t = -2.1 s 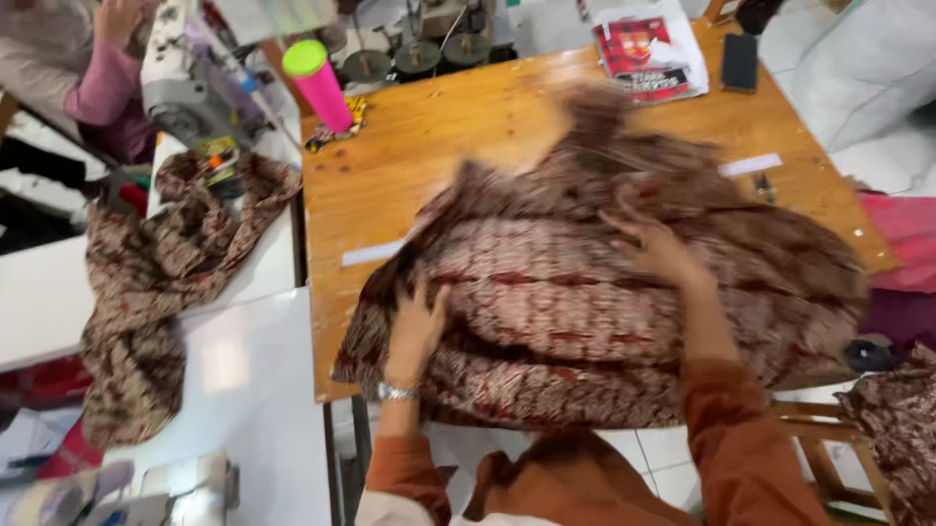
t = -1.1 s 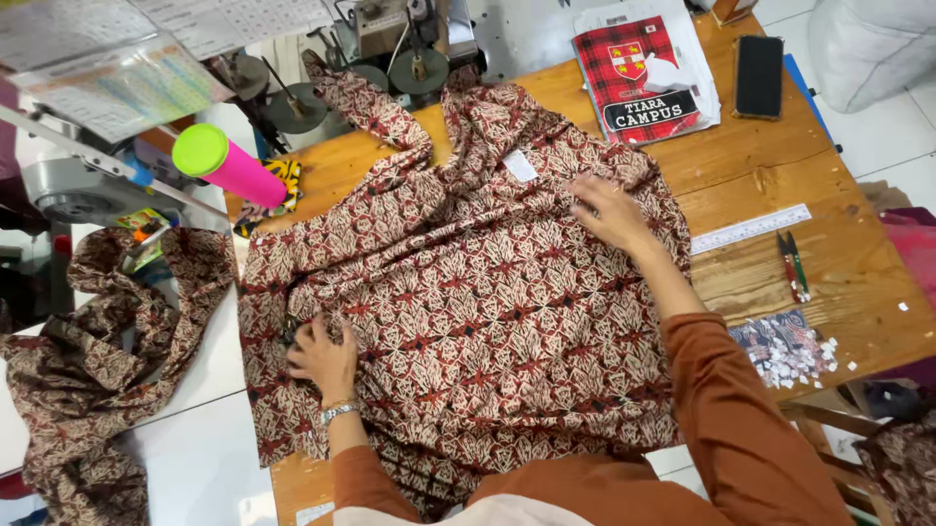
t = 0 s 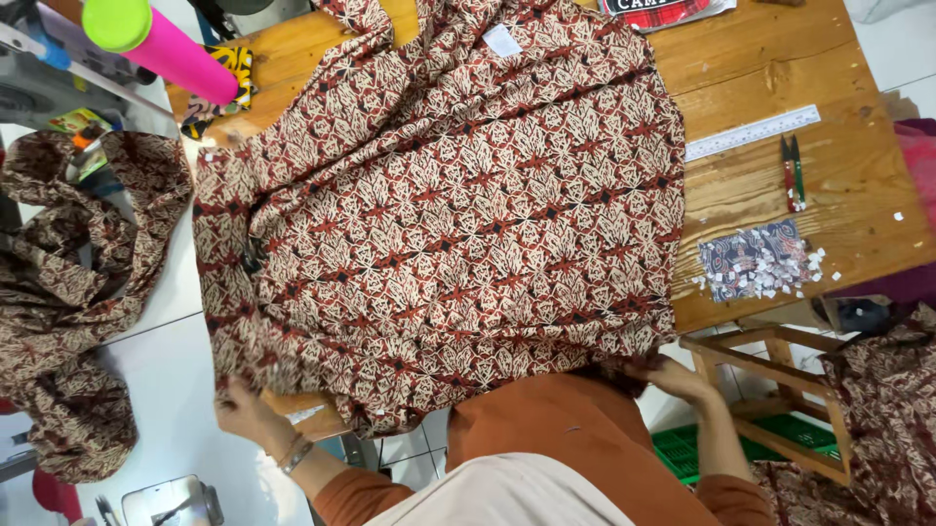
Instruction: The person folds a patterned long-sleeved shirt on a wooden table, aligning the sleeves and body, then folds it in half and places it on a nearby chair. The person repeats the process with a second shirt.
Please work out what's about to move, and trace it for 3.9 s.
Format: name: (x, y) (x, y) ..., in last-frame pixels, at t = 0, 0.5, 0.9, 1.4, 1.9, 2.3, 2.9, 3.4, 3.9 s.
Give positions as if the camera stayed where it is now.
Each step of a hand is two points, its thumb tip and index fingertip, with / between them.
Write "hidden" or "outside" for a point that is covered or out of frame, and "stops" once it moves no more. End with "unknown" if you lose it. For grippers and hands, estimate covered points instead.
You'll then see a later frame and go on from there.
red and cream batik long-sleeved shirt: (453, 212) (439, 217) (448, 191) (453, 184) (462, 193) (461, 207) (435, 204) (422, 202) (424, 208)
left hand: (228, 374)/(232, 374) (315, 278)/(285, 266) (263, 330)/(261, 337) (286, 359)/(265, 366) (330, 368)/(309, 351) (313, 324)/(264, 279) (309, 280)/(252, 273) (458, 267)/(435, 236) (547, 290)/(536, 250)
right hand: (627, 354)/(633, 347) (575, 224)/(594, 186) (581, 197)/(603, 161) (582, 194)/(605, 157) (595, 215)/(613, 175) (635, 170)/(629, 136) (577, 166)/(587, 131) (502, 295)/(492, 257) (690, 242)/(693, 236)

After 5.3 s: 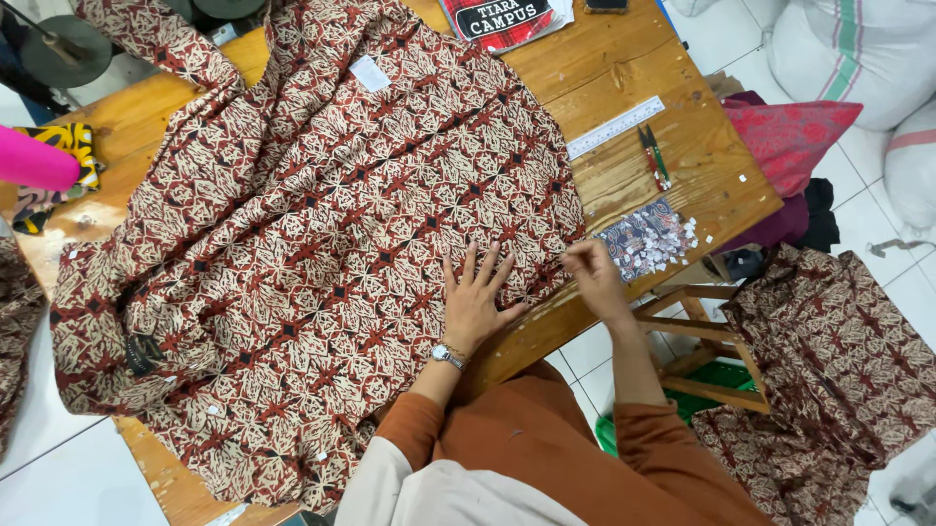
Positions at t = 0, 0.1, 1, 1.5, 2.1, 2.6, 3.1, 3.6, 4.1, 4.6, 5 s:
red and cream batik long-sleeved shirt: (329, 256) (326, 252) (325, 255) (326, 256) (344, 256) (369, 258) (390, 283) (381, 311) (383, 331) (334, 287) (347, 283)
left hand: (525, 305)/(511, 253) (525, 306)/(511, 255) (532, 311)/(515, 258) (543, 311)/(544, 254) (482, 363)/(503, 337) (256, 502)/(230, 490) (225, 500)/(205, 507) (307, 442)/(273, 423) (275, 444)/(242, 430) (189, 342)/(191, 365) (201, 343)/(204, 358)
right hand: (560, 266)/(569, 251) (532, 283)/(539, 272) (558, 265)/(564, 271) (513, 360)/(522, 371) (551, 257)/(565, 249) (589, 267)/(599, 266) (618, 302)/(629, 291) (525, 307)/(533, 266) (568, 305)/(567, 286) (393, 55)/(398, 15) (495, 57)/(488, 55)

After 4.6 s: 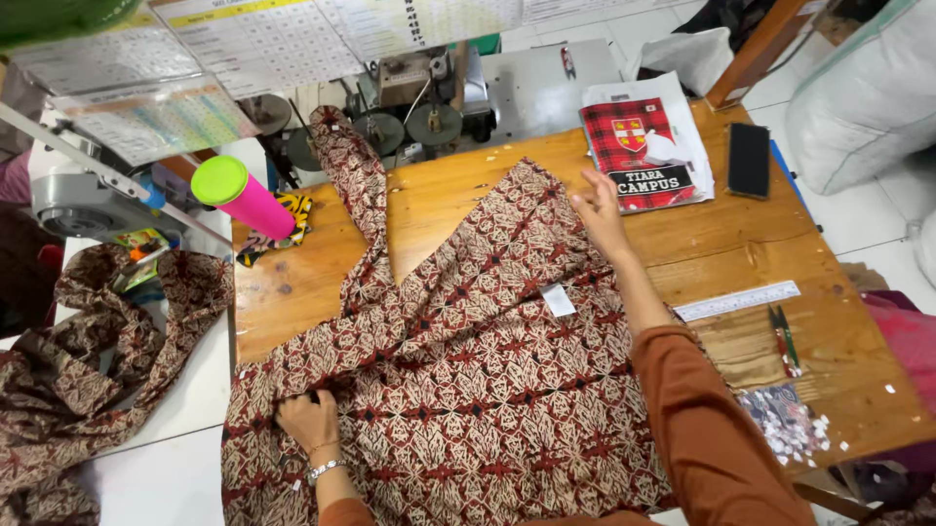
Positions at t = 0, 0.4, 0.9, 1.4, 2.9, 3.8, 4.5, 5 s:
red and cream batik long-sleeved shirt: (461, 373) (470, 371) (497, 392) (515, 411) (500, 389) (490, 403) (492, 393) (482, 392)
left hand: (325, 381)/(317, 401) (328, 382)/(324, 397) (369, 390)/(383, 357) (387, 518)/outside (349, 392)/(357, 358) (366, 491)/(335, 471) (330, 440)/(320, 446) (320, 438)/(283, 432)
right hand: (573, 198)/(584, 169) (660, 215)/(652, 210) (688, 369)/(687, 352) (736, 417)/(742, 409) (711, 359)/(715, 359) (442, 410)/(454, 349) (440, 442)/(419, 425) (469, 430)/(433, 417)

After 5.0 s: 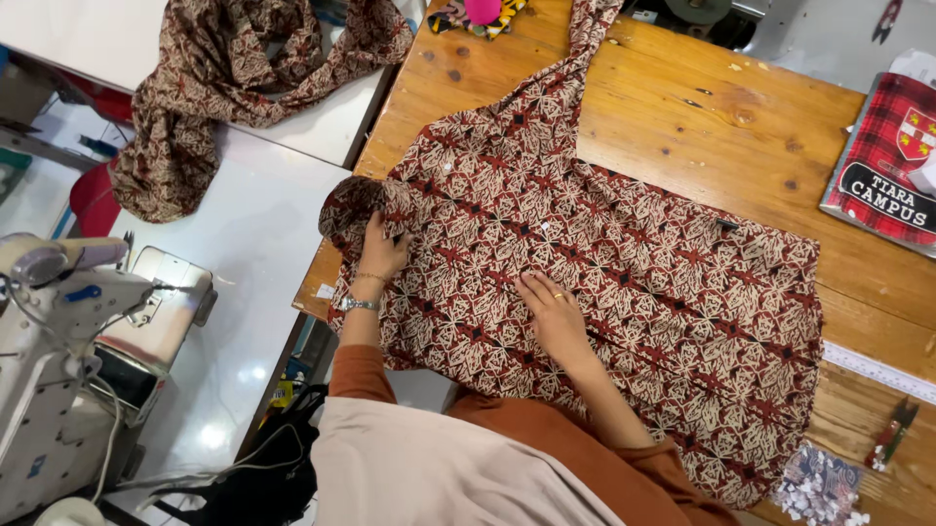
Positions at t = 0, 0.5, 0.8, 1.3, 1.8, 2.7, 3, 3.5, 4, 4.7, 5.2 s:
left hand: (410, 235)/(382, 210) (410, 235)/(391, 210) (410, 233)/(385, 211) (424, 240)/(396, 238) (421, 238)/(392, 232) (418, 240)/(382, 224) (415, 240)/(401, 230) (414, 239)/(377, 221) (412, 235)/(413, 228) (417, 234)/(390, 223) (415, 234)/(388, 221)
right hand: (541, 314)/(519, 282) (555, 315)/(520, 288) (559, 307)/(536, 290) (554, 318)/(529, 307) (554, 320)/(533, 308) (551, 319)/(534, 308) (549, 317)/(534, 309) (551, 318)/(535, 310) (553, 319)/(540, 310) stops

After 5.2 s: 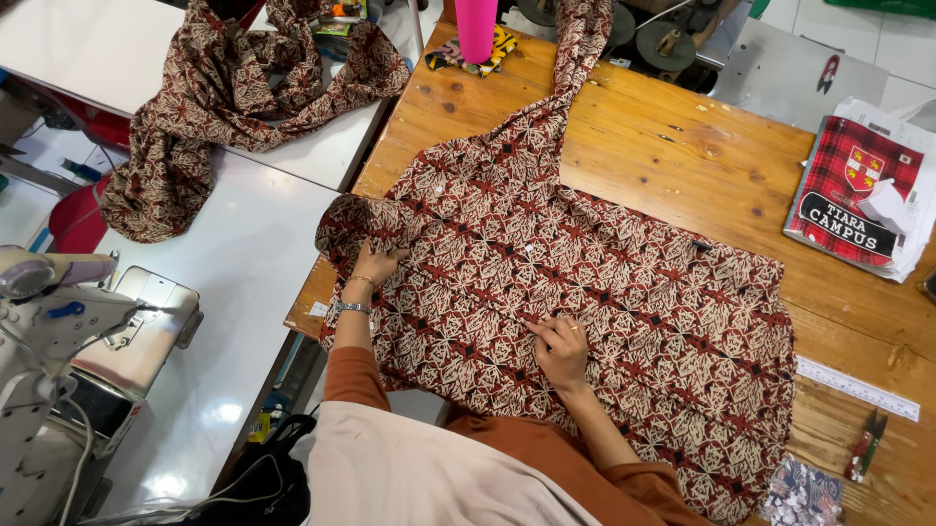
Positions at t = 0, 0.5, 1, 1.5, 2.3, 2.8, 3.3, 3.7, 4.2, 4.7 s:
red and cream batik long-sleeved shirt: (554, 310) (555, 310) (555, 311) (554, 309) (553, 314) (553, 313) (520, 317) (534, 309) (535, 308) (540, 303)
left hand: (407, 250)/(380, 238) (413, 244)/(379, 260) (412, 243)/(397, 245) (410, 246)/(397, 238) (408, 247)/(371, 224) (409, 250)/(376, 226) (367, 237)/(369, 251) (403, 238)/(374, 240) (400, 231)/(358, 222) (385, 233)/(356, 222)
right hand: (539, 331)/(532, 325) (541, 330)/(532, 326) (544, 328)/(536, 325) (541, 327)/(534, 324) (539, 330)/(535, 330) (540, 329)/(537, 330) (690, 386)/(685, 372) (770, 440)/(773, 428) (728, 406)/(733, 413) (737, 410)/(731, 420)

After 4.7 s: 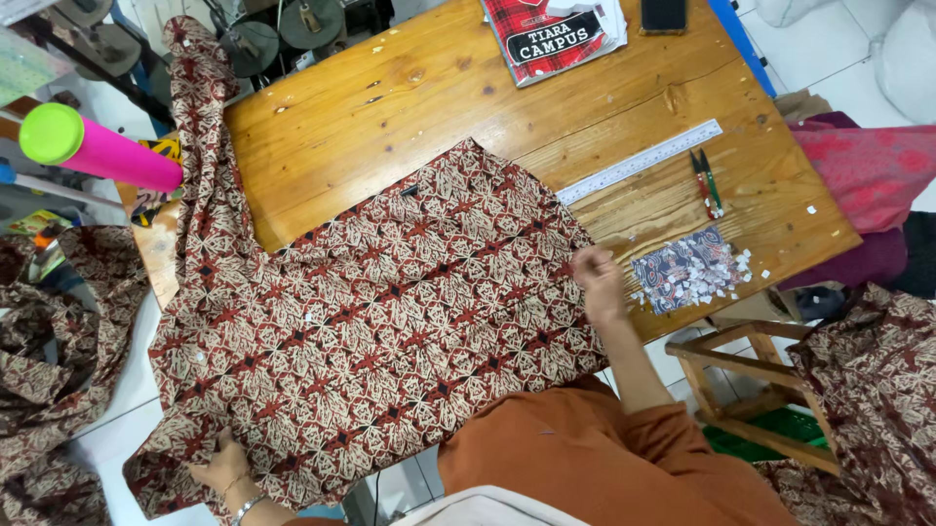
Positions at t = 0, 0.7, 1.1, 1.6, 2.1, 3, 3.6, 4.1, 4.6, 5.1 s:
red and cream batik long-sleeved shirt: (380, 329) (385, 340) (389, 326) (410, 347) (494, 334) (433, 326) (420, 298) (392, 200) (396, 241) (398, 266)
left hand: (223, 402)/(196, 418) (225, 410)/(189, 430) (234, 402)/(180, 428) (324, 393)/(270, 418) (474, 317)/(442, 255) (456, 285)/(411, 256) (429, 314)/(383, 273) (276, 220)/(237, 191) (437, 401)/(430, 381) (428, 432)/(437, 406)
right hand: (576, 254)/(581, 265) (578, 256)/(596, 250) (592, 266)/(595, 247) (610, 265)/(622, 236) (678, 424)/(703, 416) (538, 220)/(536, 188) (537, 168)/(536, 143) (513, 120)/(520, 80) (502, 357)/(493, 344) (489, 446)/(494, 446)

